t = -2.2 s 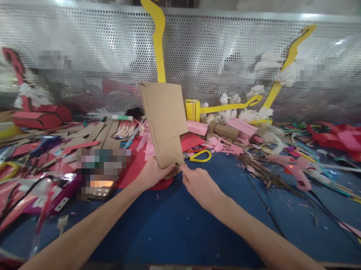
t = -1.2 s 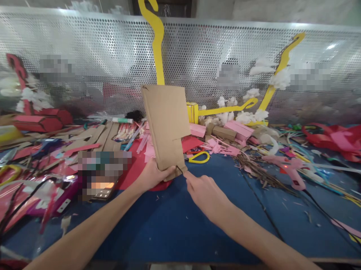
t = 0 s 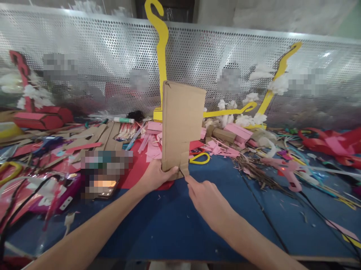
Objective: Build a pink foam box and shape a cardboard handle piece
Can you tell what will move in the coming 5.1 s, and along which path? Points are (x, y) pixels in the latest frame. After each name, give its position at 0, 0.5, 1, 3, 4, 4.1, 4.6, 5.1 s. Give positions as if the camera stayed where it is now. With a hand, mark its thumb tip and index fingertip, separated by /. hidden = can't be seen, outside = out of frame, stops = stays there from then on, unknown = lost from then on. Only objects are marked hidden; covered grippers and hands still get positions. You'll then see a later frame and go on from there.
large brown cardboard sheet: (182, 124) (188, 120) (157, 123) (154, 121) (159, 141) stops
small cardboard strip: hidden hidden (177, 147) (202, 181) (197, 165) (194, 167) (180, 156) (176, 160)
thin black-handled knife: (183, 174) (183, 171) (211, 181) (221, 179) stops
left hand: (179, 168)/(179, 161) (180, 170)/(181, 170) (172, 159)/(169, 153) (158, 131)/(156, 132) (189, 156)/(195, 164) (194, 163)/(197, 172) (184, 157)/(182, 160) (181, 163)/(180, 157)
right hand: (191, 186)/(186, 179) (190, 180)/(185, 178) (213, 181)/(214, 186) (199, 171)/(194, 177) (209, 157)/(203, 161) (205, 160)/(198, 159) (204, 158)/(195, 155) (215, 164)/(212, 161)

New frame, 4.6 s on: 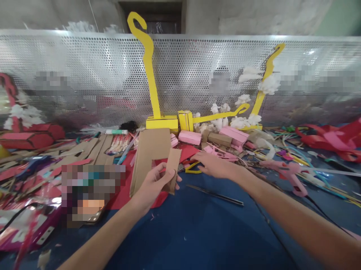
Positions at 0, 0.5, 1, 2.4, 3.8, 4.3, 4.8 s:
small cardboard strip: (172, 170) (167, 174) (164, 184) (166, 183) (171, 193) (172, 191) (184, 188)
red and yellow handled scissors: (191, 167) (196, 170) (207, 168) (200, 186) (204, 191) (204, 190) (206, 178)
left hand: (176, 170)/(175, 173) (172, 178)/(171, 171) (173, 171)/(171, 175) (174, 184)/(179, 187) (181, 191)/(185, 197) (182, 189)/(185, 199) (185, 192)/(182, 197)
right hand: (200, 167)/(191, 164) (211, 173)/(208, 170) (204, 176)/(207, 161) (200, 202)/(205, 188) (203, 208)/(210, 191) (202, 207)/(217, 197) (196, 190)/(201, 184)

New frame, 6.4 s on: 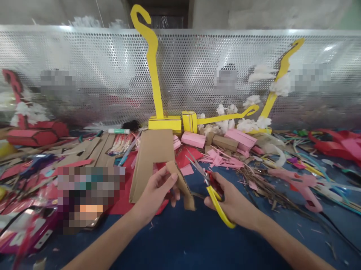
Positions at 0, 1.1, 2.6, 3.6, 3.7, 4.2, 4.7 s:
small cardboard strip: (181, 185) (179, 188) (182, 200) (171, 194) (172, 194) (174, 190) (170, 185)
red and yellow handled scissors: (210, 187) (199, 198) (203, 195) (208, 187) (208, 186) (206, 186) (214, 182)
left hand: (179, 175)/(179, 176) (176, 180)/(179, 184) (179, 182)/(184, 183) (175, 179)/(176, 174) (176, 177)/(176, 173) (172, 174)/(172, 172) (169, 181)/(173, 164)
right hand: (203, 196)/(209, 187) (201, 207)/(202, 202) (199, 206)/(206, 202) (202, 194)/(210, 190) (202, 193)/(210, 190) (202, 194)/(209, 191) (206, 189)/(209, 185)

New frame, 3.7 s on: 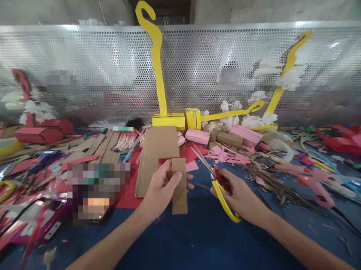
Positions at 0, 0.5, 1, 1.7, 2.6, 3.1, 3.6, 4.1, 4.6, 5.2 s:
small cardboard strip: (180, 187) (182, 183) (178, 178) (175, 162) (174, 164) (176, 165) (176, 169) (176, 167) (182, 178) (187, 179)
red and yellow handled scissors: (216, 180) (214, 180) (223, 176) (224, 177) (213, 196) (217, 191) (211, 194) (213, 190) (210, 197) (213, 191)
left hand: (184, 169)/(184, 167) (179, 167)/(179, 165) (177, 173)/(180, 158) (186, 169)/(184, 175) (182, 174)/(186, 175) (183, 175)/(188, 173) (187, 181)/(189, 180) (179, 173)/(184, 172) (189, 184)/(196, 184) (188, 184)/(194, 184)
right hand: (210, 187)/(218, 184) (210, 188)/(217, 186) (214, 183)/(216, 179) (214, 183)/(215, 182) (210, 208)/(222, 205) (211, 205)/(216, 193) (211, 205)/(218, 202) (210, 203)/(215, 194) (208, 208)/(218, 204) (209, 200)/(217, 197)

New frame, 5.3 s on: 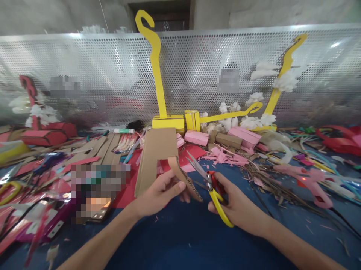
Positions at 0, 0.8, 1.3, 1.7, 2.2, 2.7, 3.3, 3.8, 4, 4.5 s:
small cardboard strip: (184, 179) (176, 193) (194, 200) (199, 195) (197, 190) (197, 182) (197, 188) (200, 190) (200, 190) (200, 197)
red and yellow handled scissors: (211, 187) (216, 176) stops
left hand: (186, 185)/(191, 185) (185, 176)/(188, 178) (197, 202)/(194, 204) (195, 198)/(194, 196) (191, 191)/(188, 190) (183, 182)/(184, 182) (189, 191)/(185, 194) (192, 191)/(194, 191) (193, 191)/(194, 192) (195, 199)/(198, 194)
right hand: (206, 201)/(211, 190) (219, 179)/(221, 172) (205, 198)/(203, 197) (207, 195)/(204, 196) (210, 191)/(208, 192) (214, 184)/(212, 183) (212, 187)/(211, 188) (210, 190)/(211, 189) (209, 191)/(211, 192) (206, 202)/(207, 204)

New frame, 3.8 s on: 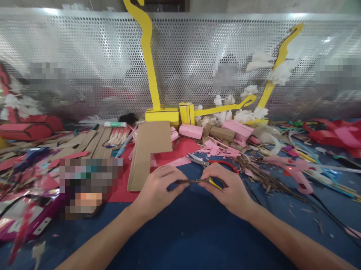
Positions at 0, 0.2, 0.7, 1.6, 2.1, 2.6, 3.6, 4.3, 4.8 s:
small cardboard strip: (192, 181) (193, 182) (192, 188) (190, 184) (192, 186) (192, 186) (187, 208) (186, 235) (186, 222)
left hand: (185, 183)/(186, 183) (186, 183)/(186, 184) (188, 190)/(191, 185) (187, 186)/(191, 187) (190, 189)/(194, 189) (190, 189)/(191, 193) (196, 192)/(196, 208) (202, 197)/(195, 217) (198, 193)/(195, 214)
right hand: (202, 181)/(203, 181) (201, 182)/(203, 183) (198, 193)/(199, 195) (200, 185)/(198, 184) (201, 184)/(199, 186) (199, 185)/(197, 186) (200, 195)/(205, 211) (200, 207)/(214, 227) (201, 198)/(207, 214)

